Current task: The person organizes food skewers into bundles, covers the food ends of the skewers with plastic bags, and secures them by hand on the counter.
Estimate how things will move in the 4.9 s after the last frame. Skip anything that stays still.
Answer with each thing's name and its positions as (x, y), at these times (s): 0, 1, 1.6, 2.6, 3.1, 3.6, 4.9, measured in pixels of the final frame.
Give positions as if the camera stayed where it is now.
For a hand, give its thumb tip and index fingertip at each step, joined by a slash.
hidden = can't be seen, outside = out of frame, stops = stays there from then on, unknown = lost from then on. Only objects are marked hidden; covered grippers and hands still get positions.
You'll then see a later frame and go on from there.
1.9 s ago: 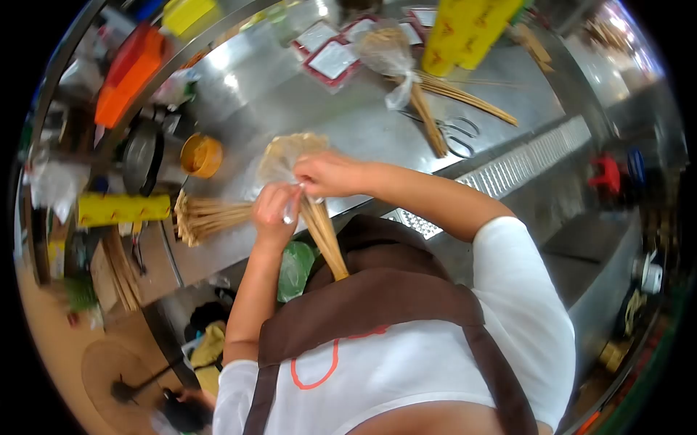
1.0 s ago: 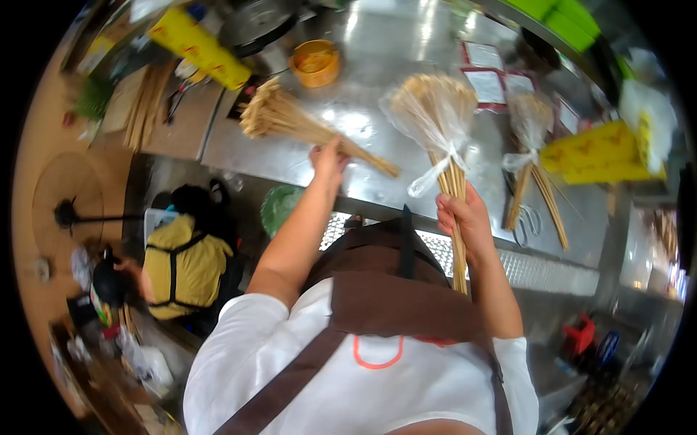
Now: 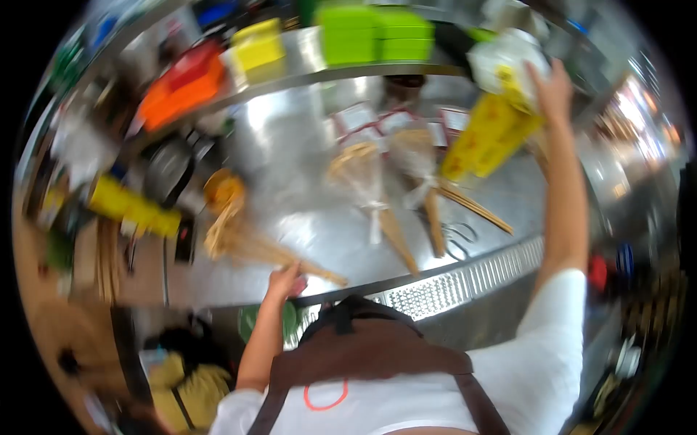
white plastic bag with yellow label: (507, 65) (367, 131) (348, 182) (343, 173) (534, 47) (493, 66) (505, 69)
clear plastic bag: hidden hidden hidden (433, 283) (519, 125) (506, 154) (543, 162)
left hand: (299, 260)/(300, 274) (354, 180)/(334, 147) (319, 219)/(291, 190) (308, 211)/(308, 189) (381, 202)/(371, 165) (375, 213)/(363, 191) (336, 240)/(336, 224)
right hand: (526, 64)/(551, 61) (447, 86)/(423, 83) (371, 196)/(382, 161) (393, 243)/(420, 170) (550, 78)/(558, 59) (508, 94)/(514, 79) (539, 81)/(535, 72)

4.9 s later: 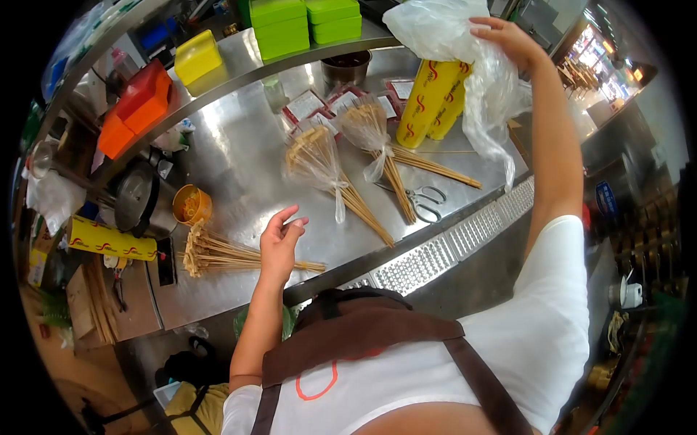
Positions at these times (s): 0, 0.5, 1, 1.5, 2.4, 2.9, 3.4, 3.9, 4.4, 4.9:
bundle of food skewers: (240, 257) (240, 257) (240, 257) (240, 257) (240, 257) (231, 233) (288, 202) (305, 238) (297, 237) (296, 217)
clear plastic bag: (492, 109) (377, 144) (309, 196) (308, 198) (206, 341) (191, 330) (190, 256) (232, 214) (230, 213) (231, 179)
left hand: (299, 223)/(297, 208) (362, 190)/(329, 149) (266, 202)/(252, 188) (274, 215)/(259, 203) (159, 367)/(155, 353) (158, 323)/(151, 317) (158, 255)/(148, 241) (192, 218)/(188, 212) (220, 227)/(216, 210) (229, 227)/(225, 202)
right hand: (472, 32)/(469, 25) (371, 77)/(377, 80) (349, 179)/(342, 167) (310, 234)/(299, 228) (273, 261)/(265, 236) (283, 255)/(273, 237) (304, 253)/(301, 240) (341, 266)/(338, 252) (350, 250)/(339, 235) (323, 258)/(321, 244)

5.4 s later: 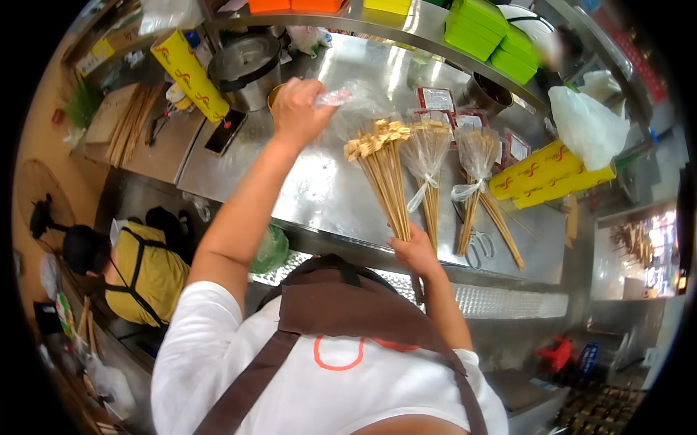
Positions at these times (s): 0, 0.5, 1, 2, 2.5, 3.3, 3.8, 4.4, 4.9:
bundle of food skewers: (389, 185) (382, 179) (394, 169) (395, 151) (346, 119) (321, 180) (348, 190) (360, 186) (366, 180)
clear plastic bag: (359, 109) (377, 113) (362, 89) (389, 131) (358, 61) (313, 136) (350, 154) (368, 142) (383, 145)
left hand: (334, 87)/(322, 92) (371, 108)/(373, 98) (305, 99)/(321, 95) (375, 115)/(334, 68) (368, 170)/(362, 151) (321, 177)/(331, 168) (310, 207)/(312, 204) (330, 175)/(341, 172) (360, 194)/(370, 153)
right hand: (388, 242)/(390, 227) (381, 228)/(392, 216) (394, 222)/(403, 209) (379, 212)/(387, 195) (349, 213)/(366, 183) (350, 232)/(353, 228) (380, 218)/(377, 215) (358, 202)/(353, 182) (349, 203)/(350, 192)

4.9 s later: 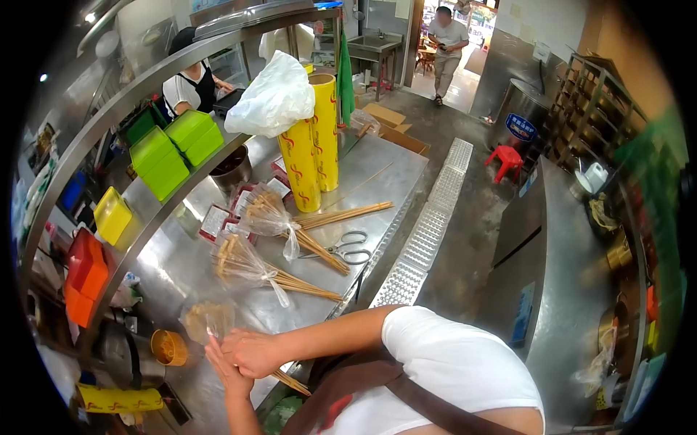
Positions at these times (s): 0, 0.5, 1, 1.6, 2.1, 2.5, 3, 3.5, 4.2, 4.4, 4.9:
bundle of food skewers: (234, 344) (247, 348) (244, 345) (248, 348) (244, 354) (243, 358) (245, 358) (249, 358) (251, 358) (249, 357) (245, 361)
clear plastic bag: (209, 321) (222, 326) (221, 321) (224, 325) (215, 333) (217, 339) (221, 338) (228, 333) (227, 331) (227, 334) (218, 338)
left hand: (245, 352)/(213, 333) (222, 343)/(232, 341) (229, 345)/(231, 336) (239, 357)/(238, 352) (225, 355)/(223, 349) (220, 372)/(234, 368) (213, 367)/(226, 377) (228, 361)/(227, 355) (243, 355)/(243, 350) (239, 356)/(244, 353) (245, 359)/(241, 359)
right hand: (242, 370)/(233, 365) (236, 344)/(229, 338) (232, 347)/(240, 344) (228, 342)/(217, 343) (237, 332)/(230, 332) (248, 323)/(250, 327) (229, 326)/(232, 328) (228, 357)/(234, 360) (232, 351)/(216, 337) (248, 351)/(238, 343) (241, 352)/(233, 345)

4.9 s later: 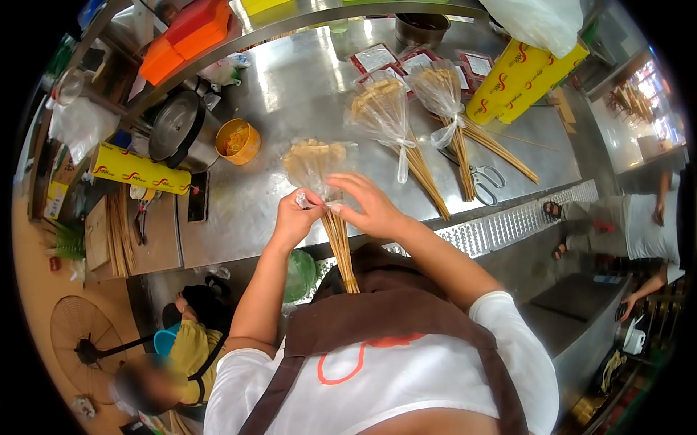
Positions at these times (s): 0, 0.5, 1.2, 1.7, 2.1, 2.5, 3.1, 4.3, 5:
bundle of food skewers: (329, 209) (325, 207) (324, 202) (321, 198) (324, 196) (323, 194) (330, 216) (331, 200) (333, 198)
clear plastic bag: (318, 166) (319, 165) (321, 165) (319, 163) (322, 161) (321, 161) (317, 174) (328, 161) (331, 162)
left hand: (326, 206)/(321, 203) (319, 193)/(315, 189) (315, 199)/(310, 194) (309, 194)/(306, 194) (306, 188)/(307, 191) (300, 185)/(303, 188) (323, 207)/(325, 197) (326, 200)/(325, 194) (322, 196)/(319, 195)
right hand: (339, 200)/(334, 187) (319, 190)/(313, 189) (319, 194)/(315, 190) (316, 197)/(312, 189) (315, 199)/(315, 192) (320, 180)/(323, 182) (320, 205)/(310, 199) (325, 187)/(319, 185) (326, 194)/(329, 193)

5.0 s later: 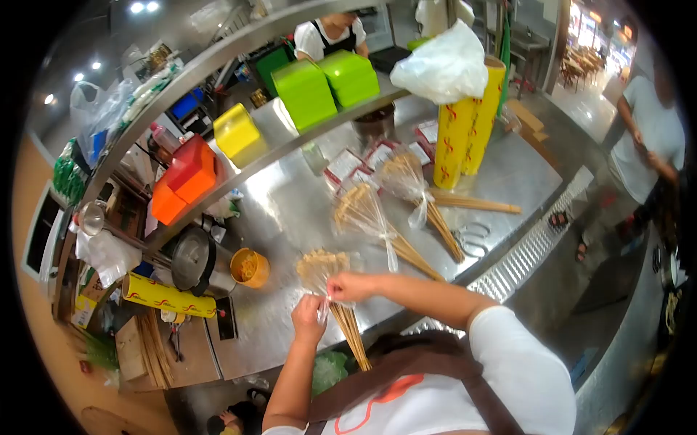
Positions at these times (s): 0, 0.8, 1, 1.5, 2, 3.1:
bagged skewer bundle: (381, 229) (381, 232) (380, 231) (334, 251) (351, 271) (324, 285)
bundle of food skewers: (337, 301) (342, 292) (335, 287) (322, 264) (341, 290) (315, 290)
bagged skewer bundle: (420, 196) (420, 196) (420, 196) (420, 196) (422, 198) (347, 257)
clear plastic bag: (327, 273) (326, 268) (324, 261) (293, 240) (317, 264) (308, 285)
left hand: (327, 302)/(323, 302) (355, 320)/(370, 321) (356, 313)/(360, 318) (373, 291)/(372, 281) (381, 308)/(375, 299) (366, 291)/(379, 287)
right hand: (330, 299)/(332, 298) (393, 266)/(399, 243) (406, 270)/(409, 251) (378, 289)/(372, 278) (440, 242)/(448, 222) (389, 307)/(384, 293)

